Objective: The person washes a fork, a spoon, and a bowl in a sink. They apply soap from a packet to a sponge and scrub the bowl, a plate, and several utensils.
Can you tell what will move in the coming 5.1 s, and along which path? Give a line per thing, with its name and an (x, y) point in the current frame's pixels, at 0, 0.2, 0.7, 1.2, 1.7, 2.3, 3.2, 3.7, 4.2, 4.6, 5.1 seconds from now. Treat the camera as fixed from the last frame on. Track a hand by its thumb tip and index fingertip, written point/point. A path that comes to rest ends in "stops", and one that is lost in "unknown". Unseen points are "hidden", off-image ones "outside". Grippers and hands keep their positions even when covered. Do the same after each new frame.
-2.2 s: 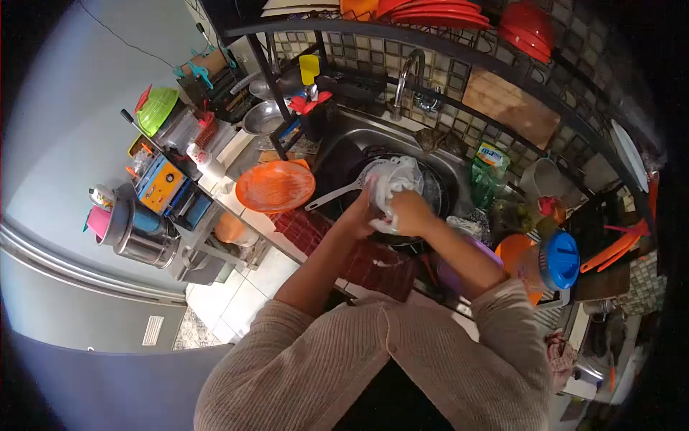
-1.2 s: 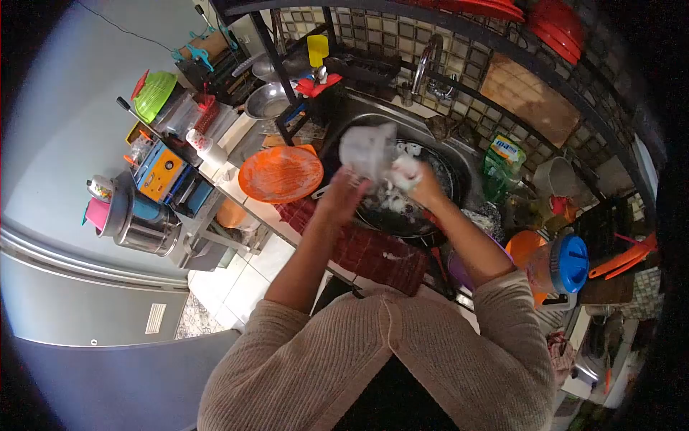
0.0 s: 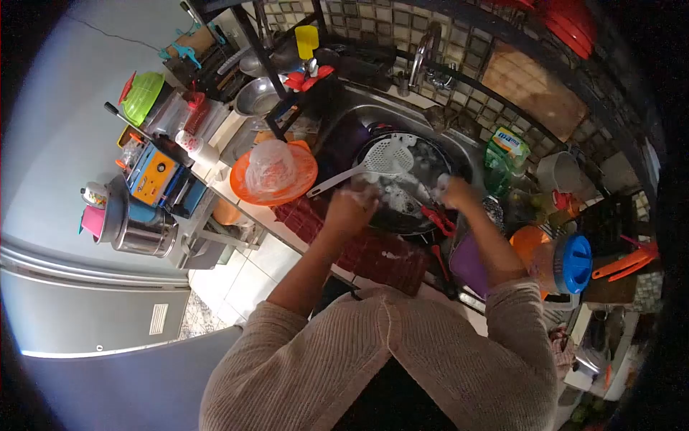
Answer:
metal tongs with red handle: (427, 209) (427, 209) (425, 202) (413, 172) (398, 193) (406, 193) (385, 204) (391, 207) (401, 203) (396, 204) (393, 214)
soapy pink sponge: (444, 184) (428, 197) (441, 182) (436, 187) (430, 182) (427, 186) (408, 198) (407, 199) (440, 176) (418, 198) (423, 200)
left hand: (373, 202)/(375, 190) (388, 217)/(390, 207) (415, 198)/(420, 204) (409, 205)/(408, 196) (384, 222)/(381, 205) (385, 225)/(387, 214) (369, 227)/(373, 213) (381, 230)/(372, 213) (380, 233)/(375, 225) (384, 233)/(377, 216) (376, 244)/(371, 237)
right hand: (435, 198)/(439, 187) (422, 208)/(426, 199) (436, 193)/(442, 189) (430, 170)/(429, 166) (427, 162)/(425, 168) (425, 164)/(421, 166) (398, 177)/(399, 179) (407, 174)/(397, 178) (448, 152)/(438, 154) (418, 176)/(413, 181) (416, 177)/(415, 181)

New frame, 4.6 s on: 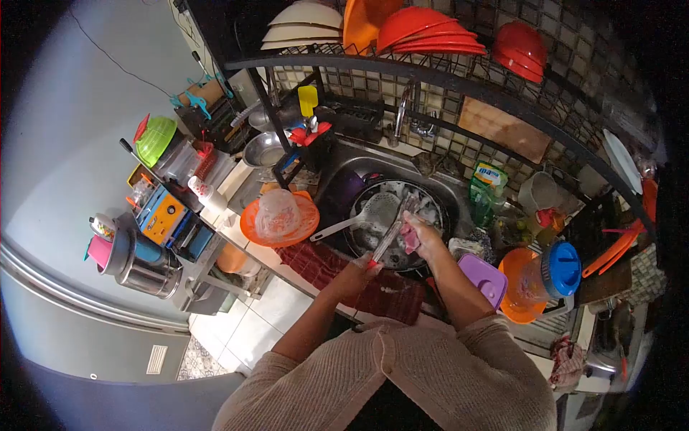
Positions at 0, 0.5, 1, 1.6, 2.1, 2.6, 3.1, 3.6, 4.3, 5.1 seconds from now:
metal tongs with red handle: (389, 236) (385, 246) (387, 249) (385, 246) (377, 236) (386, 254) (393, 248) (394, 239) (400, 243) (404, 243)
soapy pink sponge: (409, 234) (414, 236) (412, 235) (414, 219) (417, 227) (409, 239) (427, 228) (433, 228) (426, 207) (424, 207)
left hand: (381, 266)/(374, 253) (374, 276)/(369, 272) (371, 281)/(369, 272) (374, 275)/(372, 267) (367, 270)/(368, 264) (378, 273)/(374, 269) (379, 277)/(375, 265) (365, 266)/(368, 259) (363, 276)/(369, 264) (374, 269)/(377, 262)
right hand: (407, 214)/(404, 220) (406, 216)/(406, 220) (411, 212)/(410, 217) (421, 202)/(415, 209) (424, 206)/(416, 212) (409, 223)/(406, 232) (434, 204)/(435, 210) (451, 211)/(435, 211) (418, 195)/(421, 200) (409, 198)/(420, 196)

